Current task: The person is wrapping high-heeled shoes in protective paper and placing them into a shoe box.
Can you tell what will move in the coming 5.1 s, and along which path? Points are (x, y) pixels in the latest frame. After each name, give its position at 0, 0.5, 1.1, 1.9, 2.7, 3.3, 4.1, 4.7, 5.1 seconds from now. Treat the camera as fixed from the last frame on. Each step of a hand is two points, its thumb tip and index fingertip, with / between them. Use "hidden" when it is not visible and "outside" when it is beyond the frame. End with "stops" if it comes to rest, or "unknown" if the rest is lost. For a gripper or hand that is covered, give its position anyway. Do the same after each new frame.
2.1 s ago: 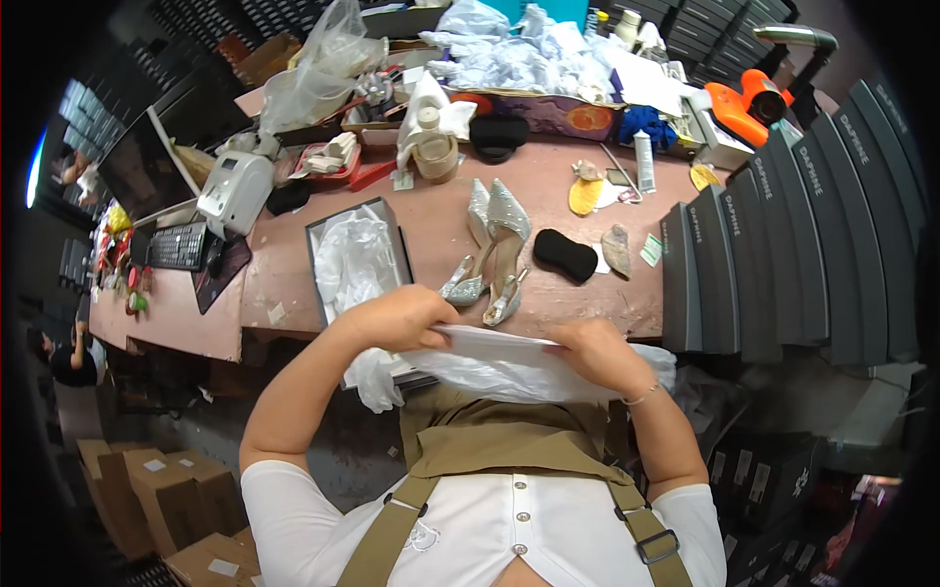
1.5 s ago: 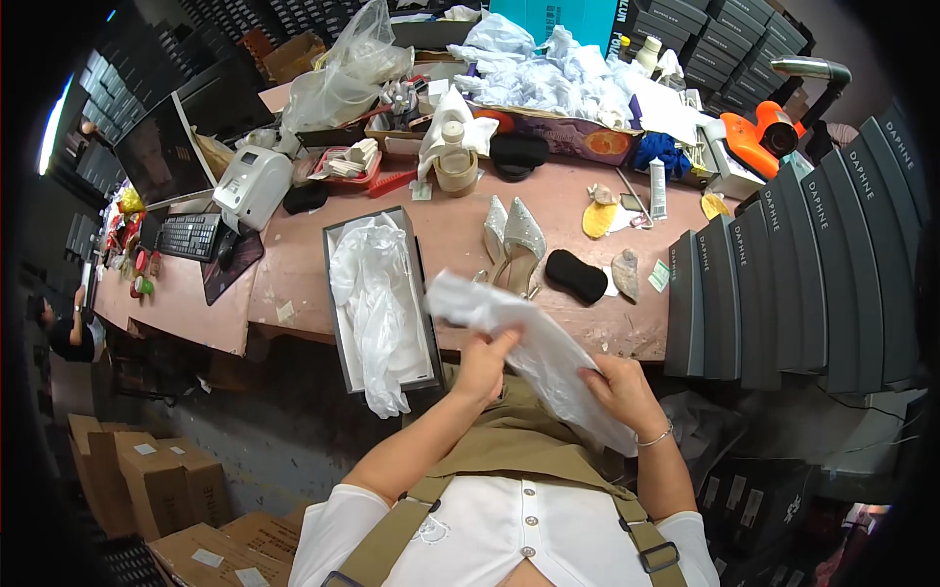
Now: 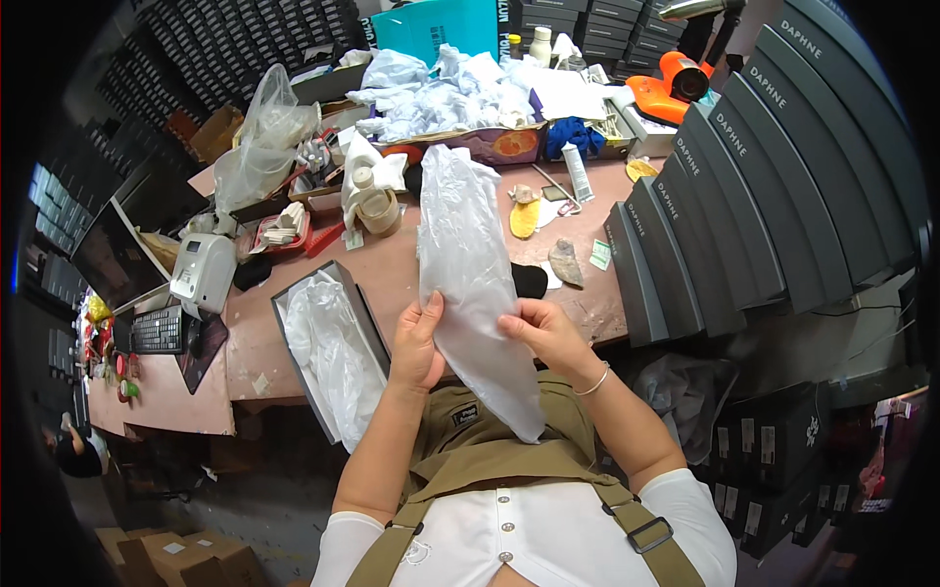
white tissue paper sheet: (473, 286) (463, 280) (533, 361) (493, 376) (561, 336) (494, 353) (483, 389) (484, 387) (495, 386)
silver glitter high-heeled shoe: (447, 281) (447, 281) (447, 281) (447, 281) (442, 342) (487, 465) (491, 448) (489, 435) (456, 433)
left hand: (435, 293)/(452, 289) (455, 299)/(445, 282) (477, 348)/(484, 336) (400, 345)/(389, 344) (442, 336)/(461, 330) (503, 408)/(520, 421) (496, 445)/(503, 410) (473, 431)/(482, 411) (472, 399)/(485, 374)
right hand: (500, 327)/(493, 322) (496, 337)/(486, 301) (575, 366)/(556, 355) (531, 355)/(526, 348) (557, 345)/(551, 335) (538, 361)/(528, 348) (568, 410)/(551, 394) (566, 392)/(548, 378) (518, 388)/(499, 347)

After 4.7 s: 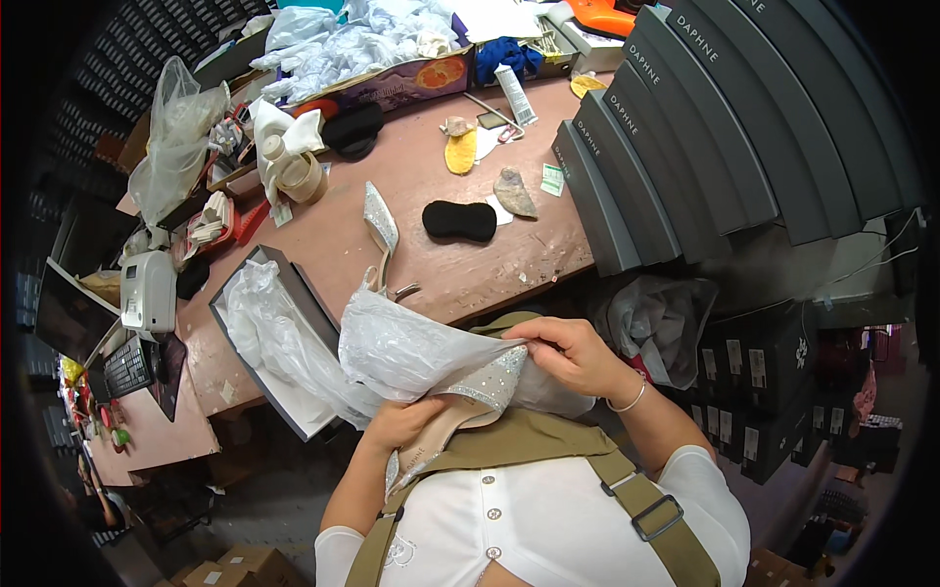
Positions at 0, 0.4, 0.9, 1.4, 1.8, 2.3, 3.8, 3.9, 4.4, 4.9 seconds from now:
white tissue paper sheet: (441, 357) (452, 355) (474, 308) (459, 314) (440, 303) (415, 321) (412, 315) (409, 309) (410, 301) (429, 303)
silver glitter high-heeled shoe: (455, 411) (421, 412) (437, 400) (436, 384) (423, 362) (436, 370) (439, 372) (438, 370) (440, 362) (448, 361)
left hand: (443, 400)/(448, 375) (434, 366)/(443, 335) (405, 356)/(418, 314) (434, 349)/(424, 302) (404, 340)/(387, 300) (392, 334)/(397, 299) (422, 334)/(403, 295) (421, 332)/(403, 296) (421, 327)/(397, 286) (423, 334)/(406, 291)
right hand: (533, 347)/(511, 334) (477, 353)/(447, 310) (467, 365)/(462, 357) (487, 277)/(477, 228) (472, 267)/(480, 258) (428, 385)/(413, 367) (446, 354)/(438, 340) (437, 345)/(433, 338) (448, 315)/(434, 279) (474, 320)/(452, 274)

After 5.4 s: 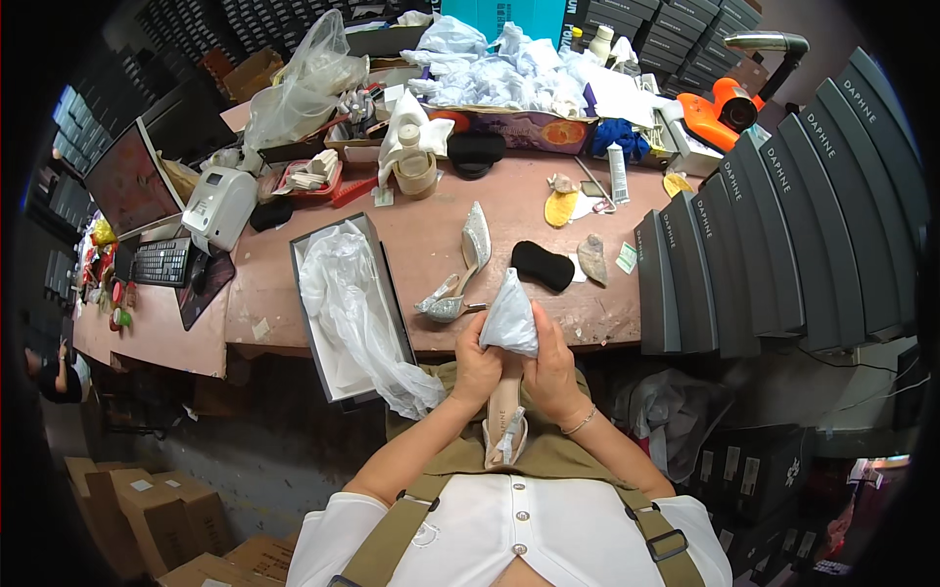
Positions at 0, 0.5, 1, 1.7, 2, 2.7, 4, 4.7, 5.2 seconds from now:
white tissue paper sheet: (510, 318) (511, 375) (503, 303) (504, 305) (586, 278) (627, 252) stops
silver glitter high-heeled shoe: (507, 374) (469, 410) (510, 362) (514, 367) (577, 325) (627, 284) stops
white tissue paper sheet: (364, 326) (364, 326) (364, 326) (364, 326) (364, 326) (350, 312) (389, 332) (414, 351) (435, 339)
left hand: (503, 334)/(507, 312) (500, 383)/(510, 360) (493, 336)/(489, 284) (498, 328)/(497, 296) (548, 330)/(519, 264) (327, 323)/(314, 300) (332, 336)/(322, 321) (315, 335)/(312, 327) (322, 336)/(321, 334)
right hand: (526, 347)/(538, 301) (535, 351)/(537, 342) (520, 326)/(528, 276) (529, 339)/(537, 302) (579, 331)/(572, 326) (396, 346)/(394, 298) (433, 319)/(425, 303) (528, 321)/(530, 308) (559, 305)/(560, 296)

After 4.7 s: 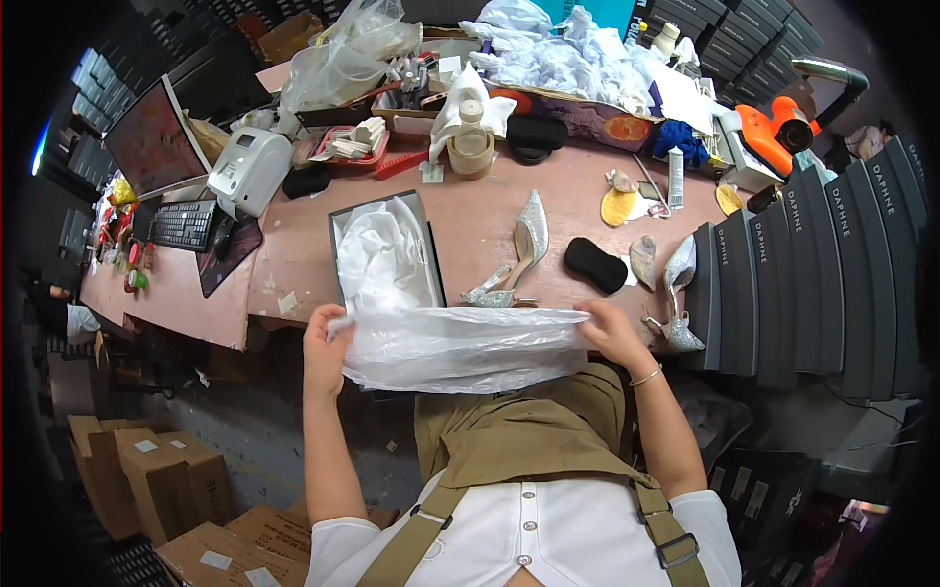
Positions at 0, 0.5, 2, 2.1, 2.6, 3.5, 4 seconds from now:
silver glitter high-heeled shoe: (520, 260) (520, 260) (520, 260) (520, 260) (520, 260) (525, 299) (483, 386)
white tissue paper sheet: (463, 348) (486, 338) (516, 344) (500, 342) (524, 349) (560, 256) (597, 286)
left hand: (351, 320)/(348, 311) (359, 320)/(358, 318) (396, 337)/(421, 315) (394, 338)/(428, 310) (397, 317)/(433, 289) (481, 283)/(485, 266) (487, 375)/(515, 368)
right hand: (577, 322)/(579, 308) (610, 309)/(612, 300) (600, 353)/(596, 300) (541, 350)/(529, 317) (583, 356)/(589, 305) (547, 310)/(537, 304) (620, 304)/(618, 295)

